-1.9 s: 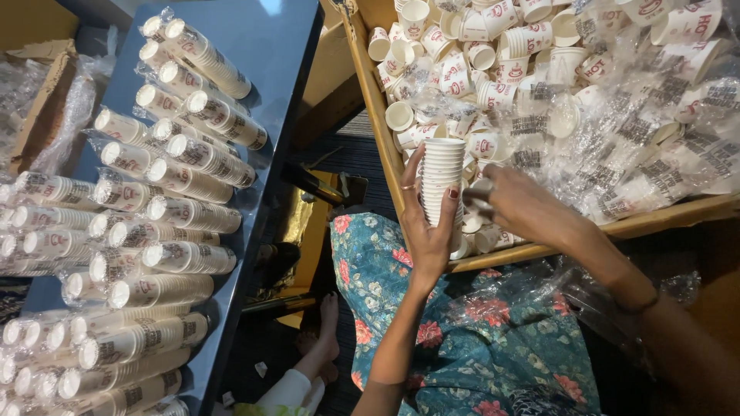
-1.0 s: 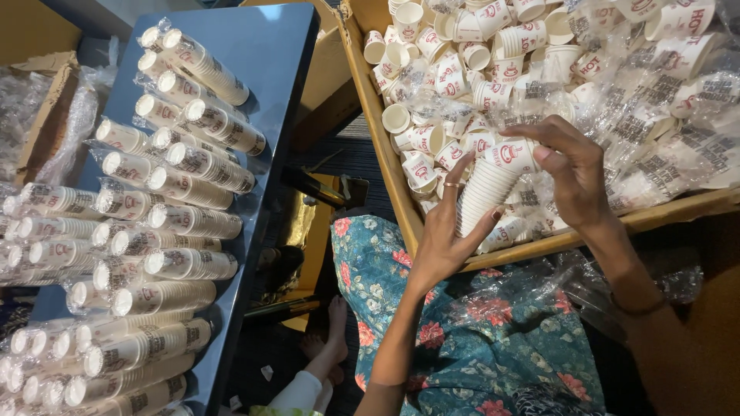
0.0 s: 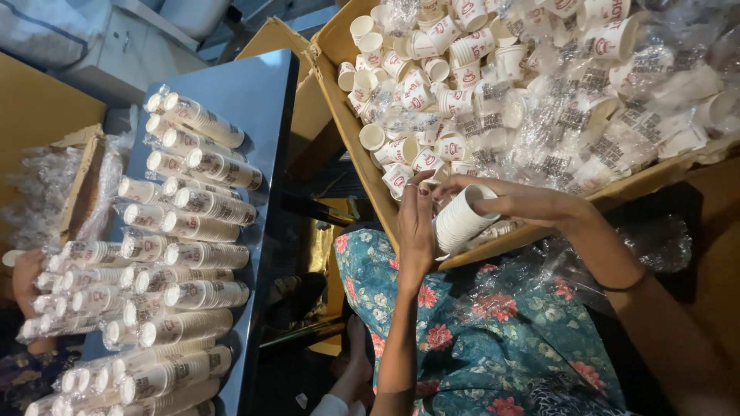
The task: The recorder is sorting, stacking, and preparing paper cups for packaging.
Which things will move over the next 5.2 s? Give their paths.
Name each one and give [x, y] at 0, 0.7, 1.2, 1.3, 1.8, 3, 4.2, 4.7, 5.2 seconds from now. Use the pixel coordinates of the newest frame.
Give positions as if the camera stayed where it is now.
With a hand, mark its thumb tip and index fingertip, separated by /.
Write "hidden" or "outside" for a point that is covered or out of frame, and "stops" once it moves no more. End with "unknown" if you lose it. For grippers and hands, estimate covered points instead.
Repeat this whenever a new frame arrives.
tall stack of paper cups: [465, 218] [589, 239] [651, 268] [688, 264] outside [632, 311] [622, 316] [633, 297] [600, 264]
clear printed plastic sleeve: [491, 116] [491, 116] [545, 114] [562, 118] [636, 184] [556, 179] [567, 171] [569, 162] [568, 225]
left hand: [423, 188]/[431, 176] [489, 74]/[491, 53] [525, 55]/[529, 43] [537, 67]/[541, 48] [608, 184]/[643, 166] [562, 229]/[590, 210] [545, 247]/[575, 244] [554, 249]/[573, 238] [562, 298]/[564, 283]
right hand: [465, 207]/[436, 190] [632, 263]/[569, 212] outside/[706, 213] outside/[705, 210] outside/[716, 210] [628, 297]/[626, 250] outside/[711, 250] [704, 289]/[661, 231] [615, 299]/[645, 281]

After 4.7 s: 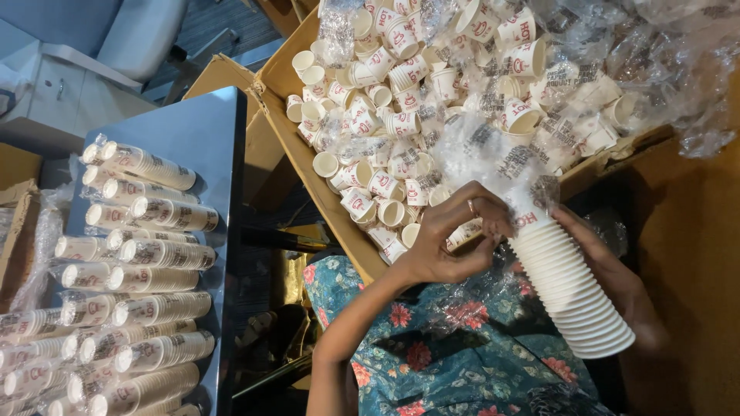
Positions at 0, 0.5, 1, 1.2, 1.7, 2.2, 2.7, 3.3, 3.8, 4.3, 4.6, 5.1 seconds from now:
tall stack of paper cups: [567, 277] [534, 251] [452, 253] [439, 245] [457, 255] [470, 259] [440, 296] [203, 369] [189, 364] [175, 356] stops
clear printed plastic sleeve: [497, 162] [506, 219] [450, 250] [446, 249] [461, 259] [473, 258] [443, 294] [204, 368] [189, 364] [175, 356] stops
left hand: [493, 242]/[506, 230] [510, 287]/[508, 273] [475, 312]/[464, 298] [484, 326]/[474, 316] [486, 318]/[468, 266] [475, 317]/[473, 281] [460, 334]/[433, 275] [222, 350]/[196, 375] [210, 345]/[188, 381] [223, 354]/[197, 380] [327, 225]/[318, 216] [371, 106]/[358, 100]
right hand: [625, 262]/[587, 215] [556, 282]/[579, 262] [483, 288]/[479, 239] [464, 286]/[475, 228] [499, 291]/[501, 260] [525, 315]/[532, 292] [550, 296]/[544, 281] [517, 278]/[510, 265] [521, 282]/[517, 279] [513, 264]/[502, 255] [444, 241]/[434, 214] [441, 234]/[429, 186]

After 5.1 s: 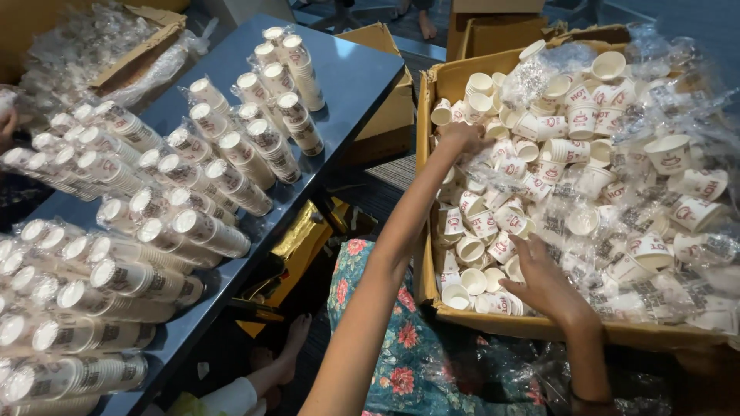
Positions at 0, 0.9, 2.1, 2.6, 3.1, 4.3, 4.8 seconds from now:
crumpled clear plastic sleeve: [491, 173] [482, 281] [503, 287] [508, 289] [731, 303] hidden hidden
left hand: [495, 139]/[484, 127] [527, 271]/[540, 221] [519, 246]/[510, 219] [521, 254]/[511, 232] [520, 243]/[505, 220] [517, 229]/[503, 214] [504, 220]/[496, 207]
right hand: [501, 284]/[514, 238] [525, 281]/[554, 240] [488, 309]/[499, 291] [485, 320]/[495, 293] [711, 335]/[733, 343] [521, 264]/[532, 247] [502, 288]/[511, 271]

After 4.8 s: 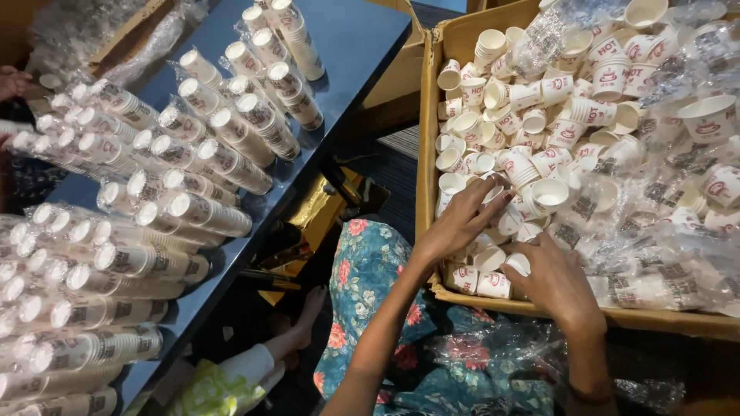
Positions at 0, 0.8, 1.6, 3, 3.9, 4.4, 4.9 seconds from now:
short stack of paper cups: [517, 265] [520, 224] [515, 243] [494, 198] [517, 222] [502, 202] [500, 213]
white paper cup with red print: [548, 195] [548, 195] [548, 195] [548, 195] [548, 195] [570, 197] [535, 215]
left hand: [505, 199]/[499, 183] [500, 202]/[501, 201] [495, 197]/[492, 198] [509, 187]/[500, 179] [496, 194]/[523, 198] [486, 188]/[502, 187] [512, 208]/[504, 193]
right hand: [503, 269]/[515, 251] [539, 241]/[546, 212] [508, 250]/[525, 235] [487, 276]/[503, 255] [517, 251]/[535, 202] [554, 228]/[575, 202] [528, 239]/[541, 199]

